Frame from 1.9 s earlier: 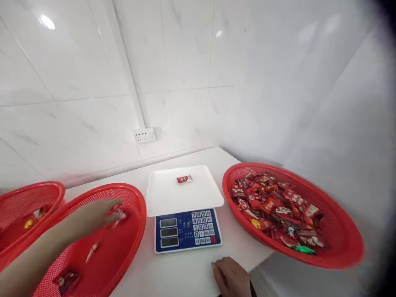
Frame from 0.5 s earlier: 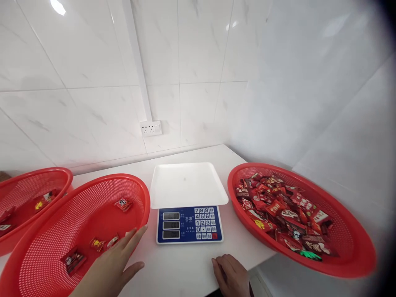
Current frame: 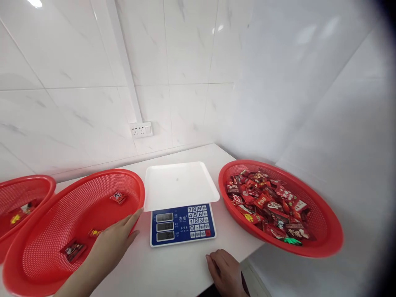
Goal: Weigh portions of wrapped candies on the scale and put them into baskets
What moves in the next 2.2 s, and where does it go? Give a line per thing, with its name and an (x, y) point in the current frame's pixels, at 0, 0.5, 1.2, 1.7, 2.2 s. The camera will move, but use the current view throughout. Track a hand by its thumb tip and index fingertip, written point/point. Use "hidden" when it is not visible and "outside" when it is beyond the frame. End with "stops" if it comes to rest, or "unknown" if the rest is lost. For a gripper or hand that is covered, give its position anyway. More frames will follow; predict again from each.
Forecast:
right hand: (209, 255)/(210, 266) (211, 249)/(209, 246) (211, 228)/(212, 214) (209, 229)/(212, 214) (211, 232)/(214, 215)

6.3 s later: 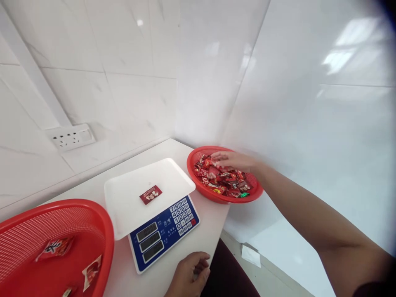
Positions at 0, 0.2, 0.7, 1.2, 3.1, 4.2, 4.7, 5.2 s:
dark red candy with round emblem: hidden hidden hidden hidden hidden hidden (191, 169) (176, 190)
right hand: (216, 162)/(211, 156) (224, 169)/(221, 167) (219, 172)/(219, 169) (217, 171)/(218, 168) (202, 157)/(202, 157) (215, 163)/(208, 160) (200, 163)/(192, 161) (178, 186)/(173, 181)

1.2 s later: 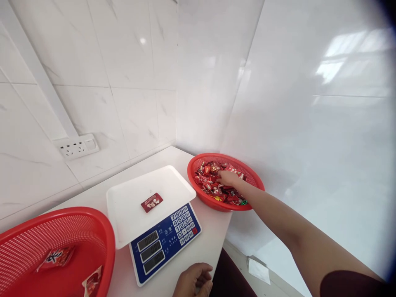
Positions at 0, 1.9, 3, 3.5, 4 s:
dark red candy with round emblem: hidden hidden hidden (191, 176) (177, 198)
right hand: (217, 177)/(218, 175) (202, 164)/(202, 164) (215, 169)/(209, 167) (200, 170)/(192, 168) (179, 193)/(174, 188)

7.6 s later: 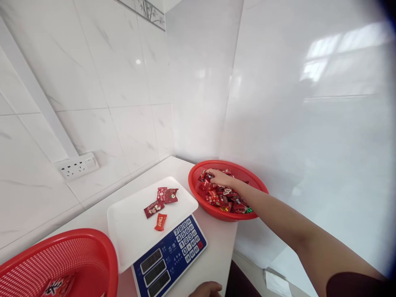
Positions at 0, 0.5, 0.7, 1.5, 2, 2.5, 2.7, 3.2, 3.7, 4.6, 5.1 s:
flat maroon candy packet: (153, 209) (153, 209) (153, 209) (153, 209) (153, 209) (153, 209) (153, 209) (153, 209) (153, 209) (142, 218) (144, 217)
red candy packet with gold print: hidden (195, 184) (181, 198) (176, 214) stops
dark red and black candy: hidden (204, 174) (183, 192) (217, 253) (211, 291) (202, 279) (196, 276) (230, 207) hidden hidden hidden
right hand: (212, 182)/(204, 175) (201, 181)/(197, 171) (182, 198)/(176, 189) (220, 245)/(215, 240) (212, 284)/(196, 271) (207, 276)/(213, 286) (203, 271)/(212, 285) (236, 210)/(225, 222) (187, 221)/(182, 213) (147, 216)/(145, 203) (178, 218)/(173, 218)

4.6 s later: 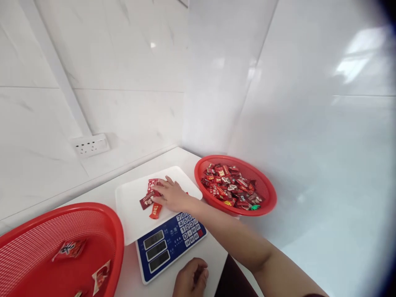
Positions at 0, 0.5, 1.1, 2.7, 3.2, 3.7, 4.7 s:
right hand: (152, 199)/(151, 187) (183, 205)/(178, 205) (208, 217)/(202, 218) (213, 243)/(212, 252) (210, 176)/(206, 173) (209, 173)/(209, 175) (205, 244)/(204, 252)

